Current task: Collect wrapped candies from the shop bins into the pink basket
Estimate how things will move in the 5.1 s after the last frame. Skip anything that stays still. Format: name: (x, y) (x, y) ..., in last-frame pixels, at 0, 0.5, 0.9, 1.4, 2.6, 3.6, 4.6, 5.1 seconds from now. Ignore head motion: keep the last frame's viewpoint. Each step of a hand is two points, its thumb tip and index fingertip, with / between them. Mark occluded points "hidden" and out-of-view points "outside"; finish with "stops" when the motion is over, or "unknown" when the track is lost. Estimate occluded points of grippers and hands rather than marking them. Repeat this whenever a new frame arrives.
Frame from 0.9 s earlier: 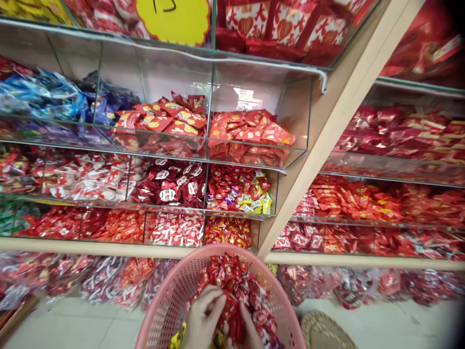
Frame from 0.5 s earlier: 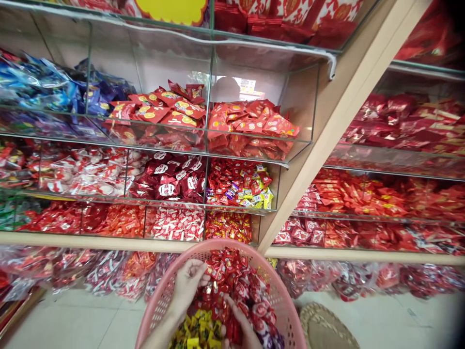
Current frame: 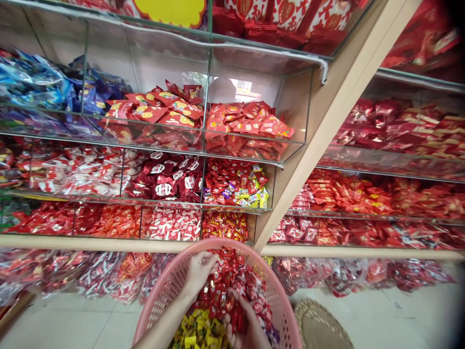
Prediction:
handful of red wrapped candies: (237, 319) (233, 311) (221, 312) (225, 317) (221, 299) (225, 295) (222, 282) (226, 281)
left hand: (220, 256)/(216, 259) (207, 272)/(209, 272) (219, 296)/(216, 304) (208, 294)/(204, 291) (205, 298)/(202, 294) (209, 293)/(206, 296) (211, 290)/(204, 296) (212, 291)/(206, 296)
right hand: (236, 301)/(233, 289) (232, 293)/(232, 291) (220, 295)/(221, 295) (226, 299)/(222, 300) (220, 285)/(225, 282) (227, 284)/(225, 279) (219, 279)/(218, 274) (223, 276)/(221, 271)

